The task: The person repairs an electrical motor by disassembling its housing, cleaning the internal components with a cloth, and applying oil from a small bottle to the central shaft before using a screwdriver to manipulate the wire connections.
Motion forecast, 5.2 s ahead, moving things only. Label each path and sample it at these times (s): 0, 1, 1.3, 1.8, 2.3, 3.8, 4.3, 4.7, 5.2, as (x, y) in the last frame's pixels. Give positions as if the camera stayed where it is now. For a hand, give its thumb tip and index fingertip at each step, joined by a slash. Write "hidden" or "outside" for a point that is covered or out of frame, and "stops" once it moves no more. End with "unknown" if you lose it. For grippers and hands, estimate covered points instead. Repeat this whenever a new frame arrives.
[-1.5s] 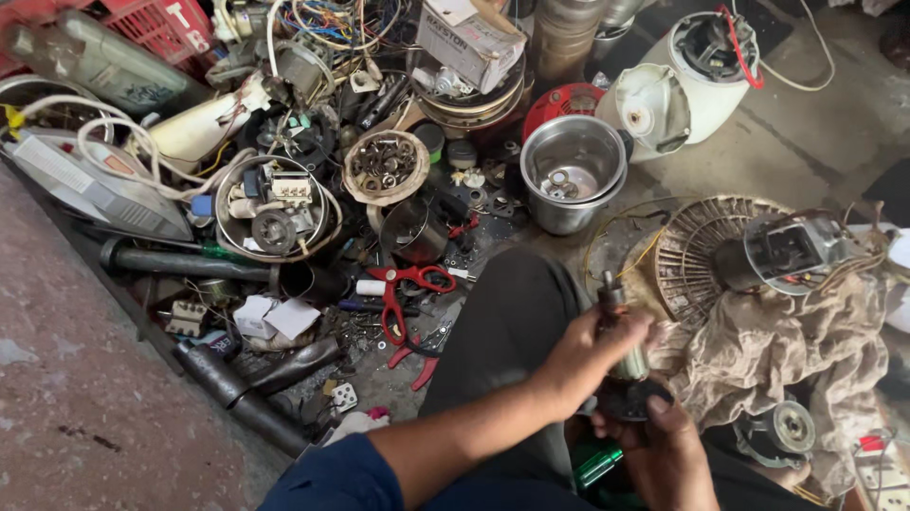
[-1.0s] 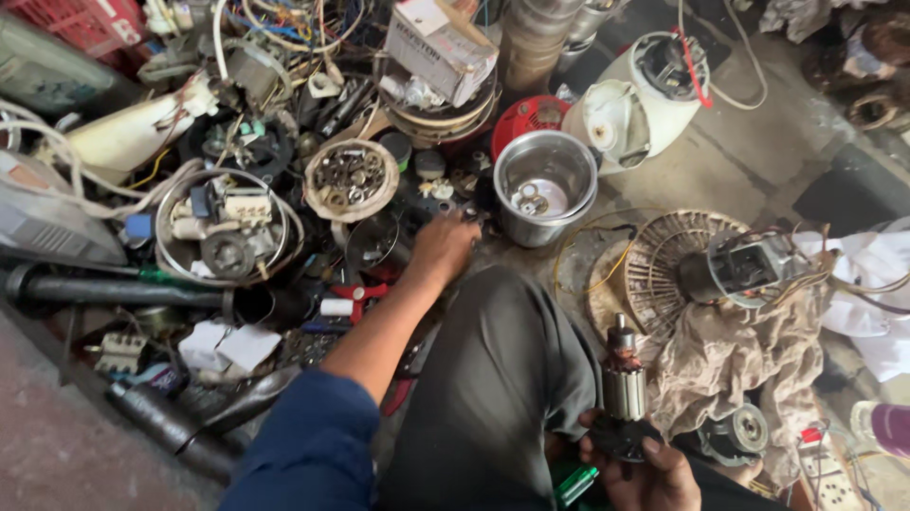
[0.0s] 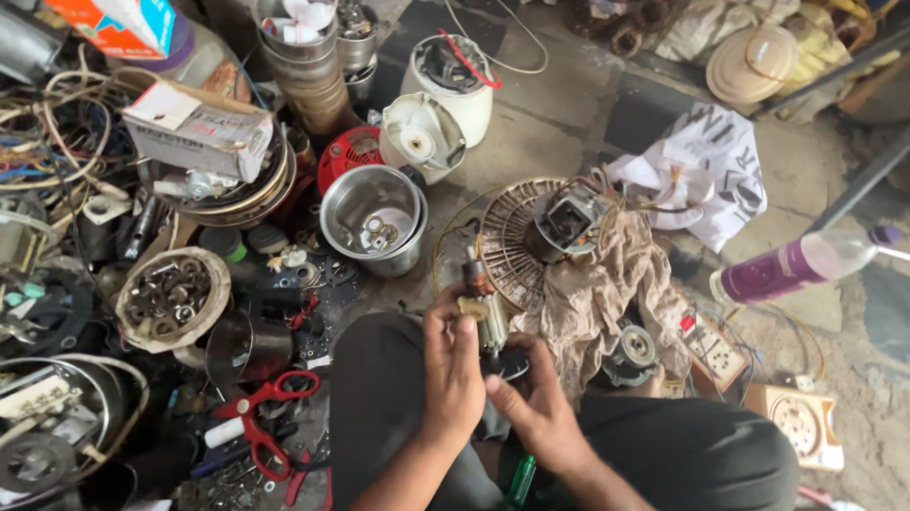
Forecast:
motor rotor with shaft and black fan: (491, 324) (521, 320) (524, 314) (523, 315) (511, 301) (509, 300) stops
small piece of sandpaper: (471, 307) (603, 281) (559, 304) hidden hidden hidden hidden hidden hidden
left hand: (472, 321)/(477, 308) (522, 340)/(530, 295) (509, 338)/(540, 308) (510, 331)/(539, 313) (504, 324)/(521, 278) (514, 286)/(513, 284) (504, 280)/(503, 281) stops
right hand: (497, 379)/(507, 340) (612, 302)/(607, 270) (571, 293)/(566, 284) (551, 305)/(555, 307) (548, 295)/(553, 301) (541, 296)/(544, 302) (538, 292)/(535, 302) (537, 291)/(534, 302) (538, 287)/(541, 294)

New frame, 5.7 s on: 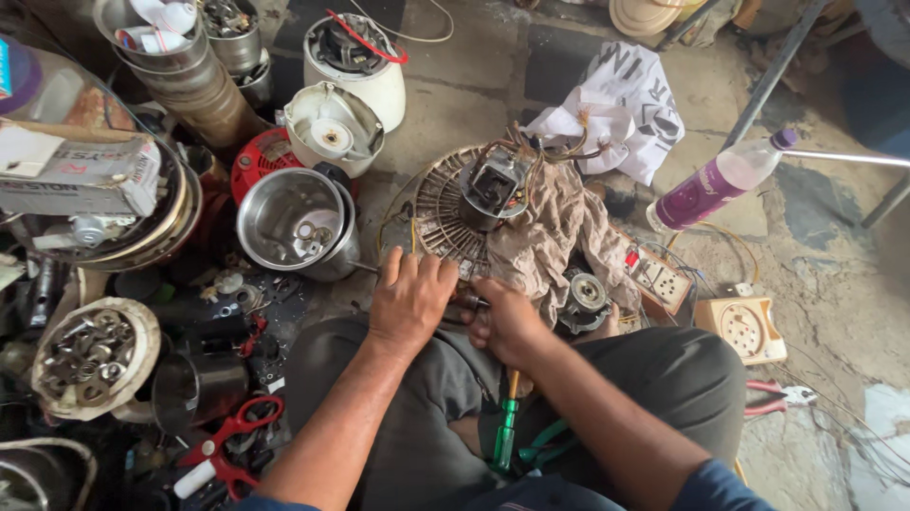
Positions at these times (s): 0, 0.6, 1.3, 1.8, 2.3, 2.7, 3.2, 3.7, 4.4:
motor rotor with shaft and black fan: (446, 295) (438, 290) (441, 287) (450, 284) (477, 283) (571, 276) (566, 260) (570, 266) (408, 276)
left hand: (442, 272)/(441, 272) (438, 275)/(442, 268) (440, 271)/(439, 272) (432, 265)/(437, 251) (500, 252)/(491, 263) (507, 225)/(439, 162) (507, 209)/(465, 146) (496, 253)/(471, 227) (432, 279)/(428, 268)
right hand: (473, 271)/(477, 287) (468, 270)/(472, 278) (471, 291)/(477, 290) (470, 323)/(479, 278) (532, 302)/(513, 285) (605, 308)/(581, 290) (590, 294)/(579, 269) (593, 302)/(570, 284) (767, 354)/(778, 341)

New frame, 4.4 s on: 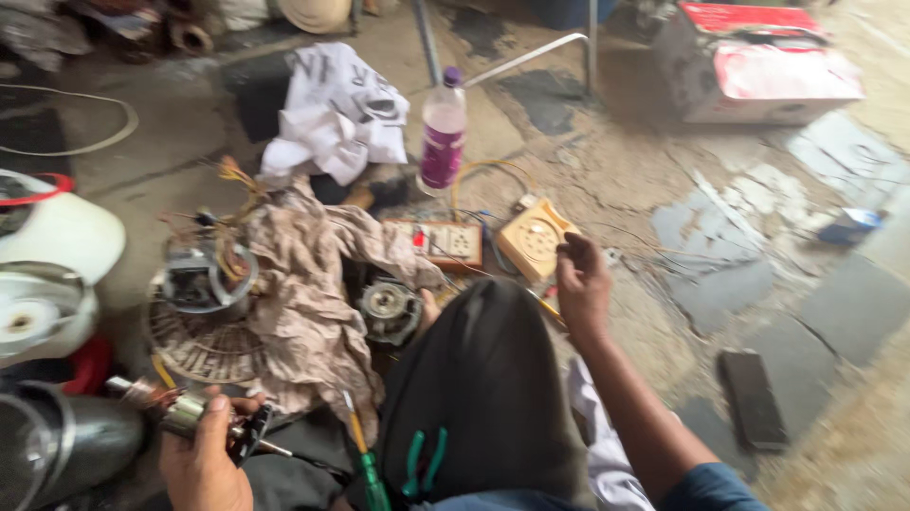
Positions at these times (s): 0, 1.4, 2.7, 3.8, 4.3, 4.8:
motor rotor with shaft and black fan: (192, 416) (266, 335) (300, 393) (300, 388) (261, 395) (220, 404)
small oil bottle with red nozzle: hidden (381, 152) (300, 248) (308, 245) (557, 181) (664, 292)
left hand: (223, 399)/(216, 389) (283, 338)/(281, 315) (320, 391)/(324, 380) (320, 388)/(319, 378) (272, 399)/(277, 383) (249, 390)/(214, 384)
right hand: (563, 253)/(566, 236) (376, 175)/(368, 130) (324, 247)/(274, 241) (329, 235)/(284, 236) (535, 204)/(556, 177) (644, 291)/(681, 281)

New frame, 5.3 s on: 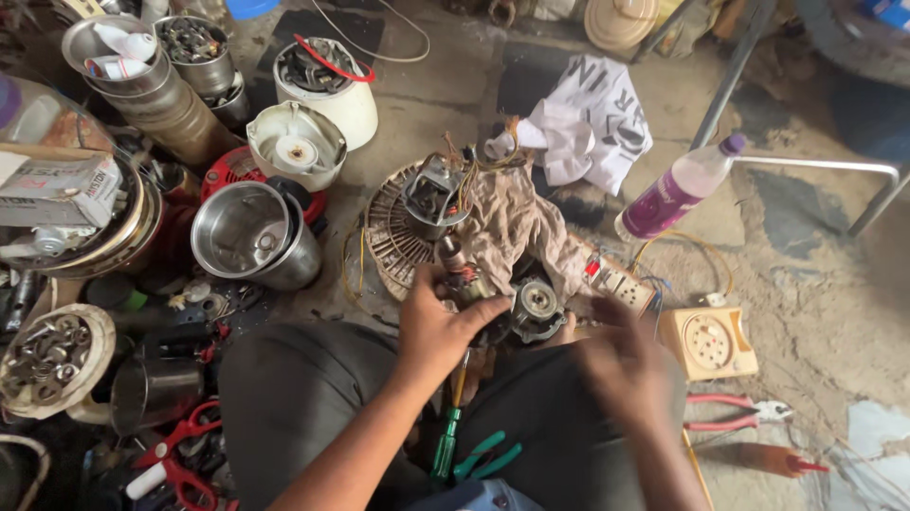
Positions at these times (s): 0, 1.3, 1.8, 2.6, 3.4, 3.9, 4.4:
motor rotor with shaft and black fan: (466, 284) (479, 255) (460, 253) (452, 262) (452, 233) stops
motor stator with bracket and wires: (434, 196) (393, 205) (410, 209) (409, 215) (404, 206) stops
left hand: (502, 299)/(461, 277) (367, 200)/(403, 190) (403, 219)/(406, 193) (407, 233)/(413, 204) (394, 215)/(406, 203) (384, 212)/(396, 204) (387, 214)/(400, 204)
right hand: (590, 356)/(608, 310) (496, 301)/(528, 249) (469, 263)/(477, 236) (480, 233)/(459, 246) (477, 251)/(482, 250) (474, 243)/(480, 235) (463, 251)/(470, 231)

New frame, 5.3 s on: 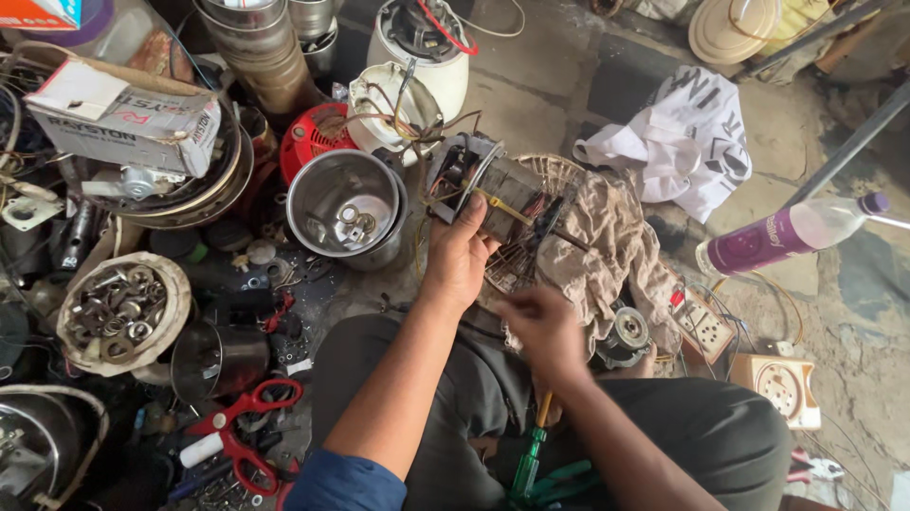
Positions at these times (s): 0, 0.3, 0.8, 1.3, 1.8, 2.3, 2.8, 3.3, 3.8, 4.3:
motor rotor with shaft and black fan: (545, 226) (539, 228) (542, 225) (544, 229) (542, 223) (533, 234) (541, 254) (545, 255) (543, 249) (538, 249)
motor stator with bracket and wires: (486, 190) (486, 190) (493, 191) (494, 200) (494, 193) (488, 206) (499, 222) (505, 224) (498, 210) (496, 209)
small oil bottle with red nozzle: (805, 505) (805, 505) (805, 505) (805, 505) (805, 505) (805, 505) (825, 428) (845, 349) (615, 221) (600, 215)
left hand: (476, 205)/(474, 178) (477, 202)/(472, 176) (478, 196)/(500, 184) (483, 206)/(501, 191) (484, 204)/(500, 195) (472, 211)/(483, 204) (495, 230)/(492, 217) (502, 232)/(490, 211) (490, 215)/(479, 194) (487, 212)/(477, 191)
right hand: (503, 309)/(512, 298) (542, 279)/(535, 272) (581, 252)/(586, 249) (649, 241)/(624, 267) (634, 315)/(650, 284) (783, 382)/(821, 362) (814, 438)/(842, 421) (801, 355)/(841, 325) (621, 231)/(614, 196) (596, 211)/(600, 194)

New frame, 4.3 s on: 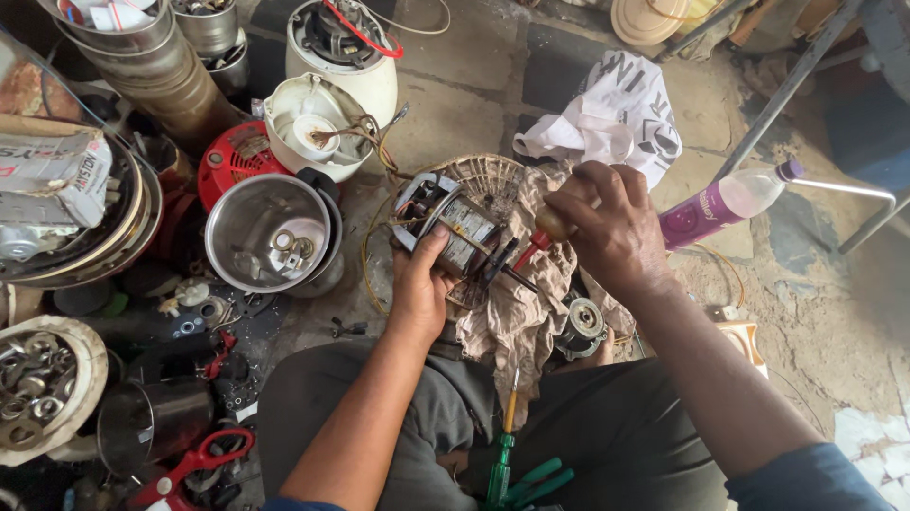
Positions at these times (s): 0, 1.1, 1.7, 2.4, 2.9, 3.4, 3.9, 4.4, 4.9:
motor rotor with shaft and black fan: (496, 264) (476, 246) (509, 220) (542, 264) (521, 231) (510, 231) (507, 229) (514, 231) (479, 231)
motor stator with bracket and wires: (448, 227) (429, 217) (466, 200) (501, 255) (459, 231) (457, 225) (453, 224) (462, 218) (442, 224)
small oil bottle with red nozzle: (555, 224) (530, 169) (537, 160) stops
metal motor end housing: (582, 325) (582, 325) (582, 325) hidden hidden hidden hidden (623, 318) (558, 285)
left hand: (438, 233)/(426, 210) (409, 227)/(432, 210) (452, 237)/(456, 232) (446, 229)/(472, 212) (408, 221)/(434, 209) (402, 220)/(433, 209) (398, 221)/(431, 210) (402, 218)/(441, 200) (388, 218)/(431, 205)
right hand: (550, 220)/(552, 202) (511, 182)/(538, 161) (620, 271)/(638, 237) (528, 224)/(536, 215) (593, 221)/(585, 253) (545, 229)/(553, 225) (536, 291)/(557, 245) (609, 335)/(646, 287) (587, 344)/(647, 234)

